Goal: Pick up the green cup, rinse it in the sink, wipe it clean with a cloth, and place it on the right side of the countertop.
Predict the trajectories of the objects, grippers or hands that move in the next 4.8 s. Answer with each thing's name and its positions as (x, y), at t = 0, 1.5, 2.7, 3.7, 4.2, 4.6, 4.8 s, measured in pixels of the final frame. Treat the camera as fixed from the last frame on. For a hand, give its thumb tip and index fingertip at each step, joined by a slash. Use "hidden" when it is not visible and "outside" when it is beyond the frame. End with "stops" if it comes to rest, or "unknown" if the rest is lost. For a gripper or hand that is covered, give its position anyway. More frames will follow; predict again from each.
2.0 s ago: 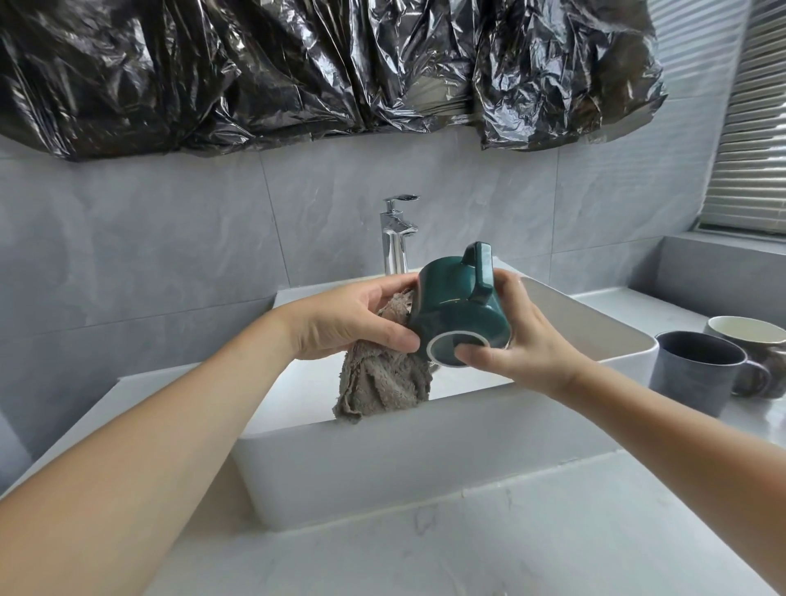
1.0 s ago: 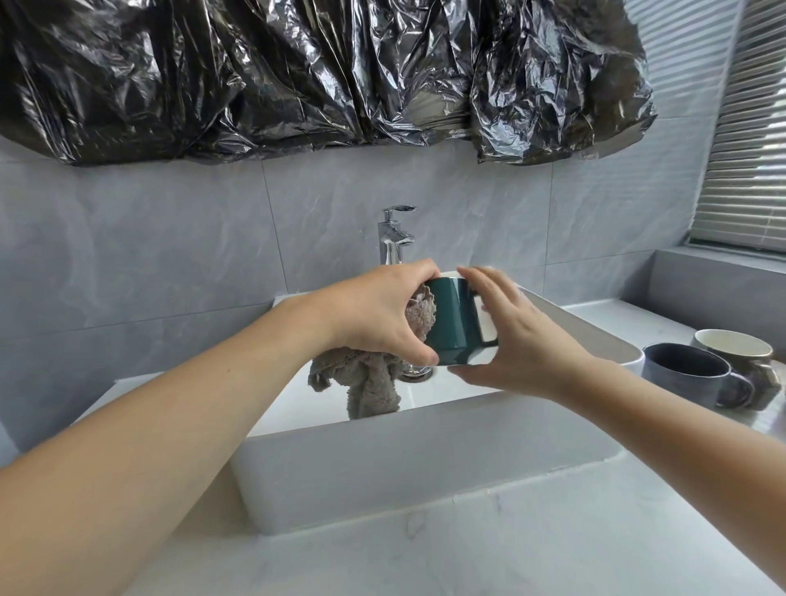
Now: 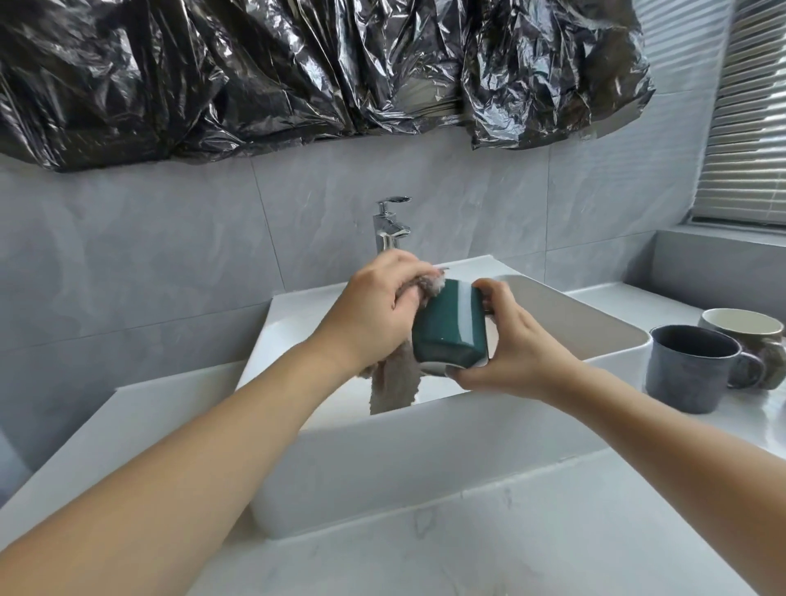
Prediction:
green mug: (450, 326) (440, 324) (453, 323) (448, 303) (435, 328) (429, 335) (428, 333)
gray-brown cloth: (395, 369) (355, 370) (406, 365) (349, 375) (332, 375) (338, 381) (347, 367)
left hand: (409, 289)/(435, 277) (424, 373)/(420, 308) (422, 331)/(453, 322) (402, 355)/(421, 273) (408, 374)/(417, 309) (408, 373)/(399, 318) (403, 310)/(396, 286)
right hand: (444, 369)/(465, 295) (434, 374)/(449, 286) (424, 370)/(451, 292) (438, 352)/(462, 279) (424, 380)/(441, 294) (420, 375)/(431, 302) (415, 376)/(434, 295)

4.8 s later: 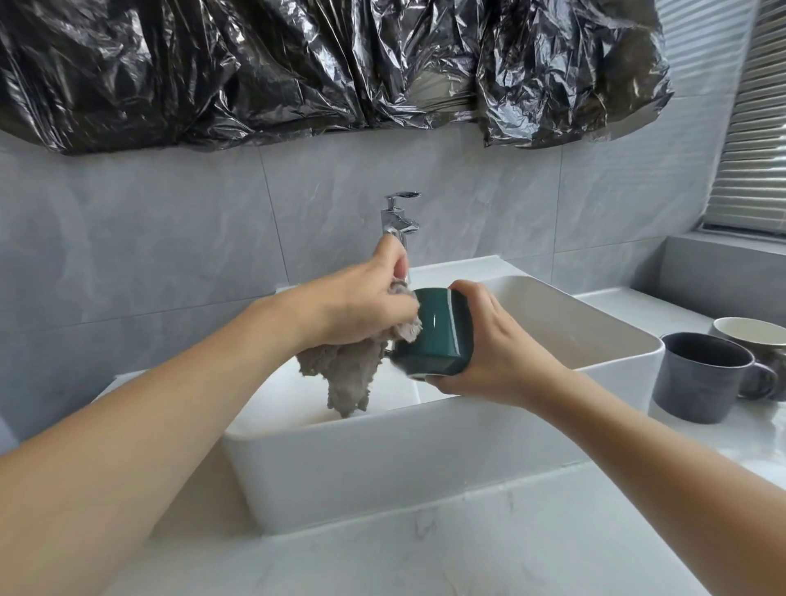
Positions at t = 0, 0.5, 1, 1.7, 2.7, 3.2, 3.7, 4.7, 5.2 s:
green mug: (436, 332) (457, 336) (454, 303) (460, 319) (454, 368) (442, 350) (454, 368) (465, 427) (437, 457)
gray-brown cloth: (352, 362) (412, 376) (411, 393) (358, 359) (353, 457) (410, 552) (377, 446) (305, 562) (305, 562)
left hand: (412, 306)/(406, 282) (438, 326)/(450, 317) (399, 365)/(411, 365) (392, 263)/(369, 289) (362, 342)/(369, 334) (466, 463)/(484, 445) (399, 267)/(400, 259) (419, 468)/(378, 406) (491, 519)/(437, 385)
right hand: (421, 374)/(444, 293) (428, 371)/(454, 302) (436, 347)/(475, 284) (438, 401)/(472, 246) (435, 451)/(458, 310) (420, 460)/(435, 322) (411, 455)/(438, 293) (451, 518)/(455, 355) (450, 545)/(425, 354)

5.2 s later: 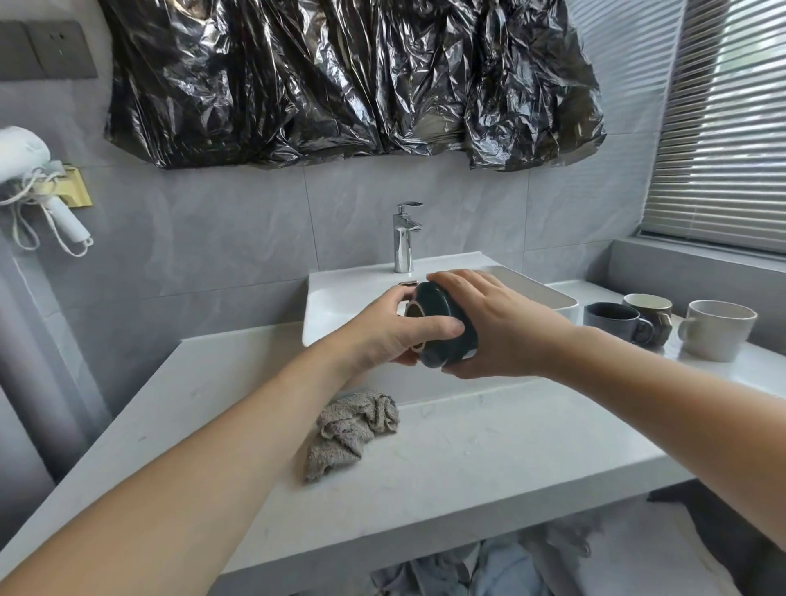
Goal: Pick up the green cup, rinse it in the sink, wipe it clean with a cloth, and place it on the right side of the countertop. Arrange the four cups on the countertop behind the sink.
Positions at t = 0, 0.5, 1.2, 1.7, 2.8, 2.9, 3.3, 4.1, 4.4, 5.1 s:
green mug: (440, 324) (474, 305) (632, 334) (654, 356) (655, 362) (652, 361) (647, 354) (586, 239) (540, 249) (504, 279)
brown mug with cream interior: (648, 318) (648, 318) (648, 318) (648, 318) (648, 318) (648, 318) (648, 318) (634, 289) (588, 265) (532, 277)
left hand: (461, 329)/(439, 297) (480, 332)/(448, 301) (684, 369)/(609, 341) (691, 388)/(621, 363) (618, 339)/(626, 342) (614, 339)/(621, 349) (637, 357)/(649, 371) (578, 235)/(592, 241) (542, 250)/(552, 252) (507, 281)/(518, 284)
right hand: (445, 367)/(434, 282) (514, 266)/(492, 299) (627, 330)/(632, 298) (658, 352)/(655, 335) (713, 307)/(704, 317) (714, 311)/(708, 324) (672, 316)/(666, 327) (648, 294)/(647, 294) (604, 269)/(603, 269) (543, 279)/(538, 284)

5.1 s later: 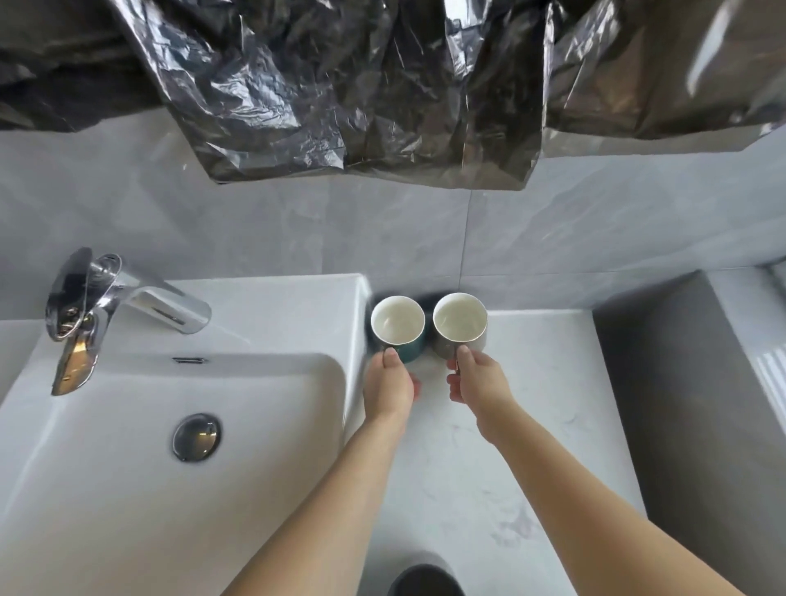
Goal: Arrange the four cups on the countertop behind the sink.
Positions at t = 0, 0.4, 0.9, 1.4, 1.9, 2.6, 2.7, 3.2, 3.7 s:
dark gray mug: (425, 581) (425, 581) (425, 581) (425, 581) (404, 581) (487, 432) (499, 404) (516, 332) (512, 318)
white mug: outside outside outside outside outside (628, 491) (623, 444) (589, 339) (578, 319)
left hand: (385, 353)/(402, 365) (394, 372)/(396, 374) outside outside outside (479, 477)/(484, 507) (493, 444)/(501, 470) (520, 364)/(529, 380) (522, 350)/(531, 363)
right hand: (464, 351)/(446, 363) (483, 368)/(473, 380) outside outside outside (622, 542)/(611, 570) (621, 486)/(610, 513) (600, 364)/(593, 391) (583, 346)/(573, 372)

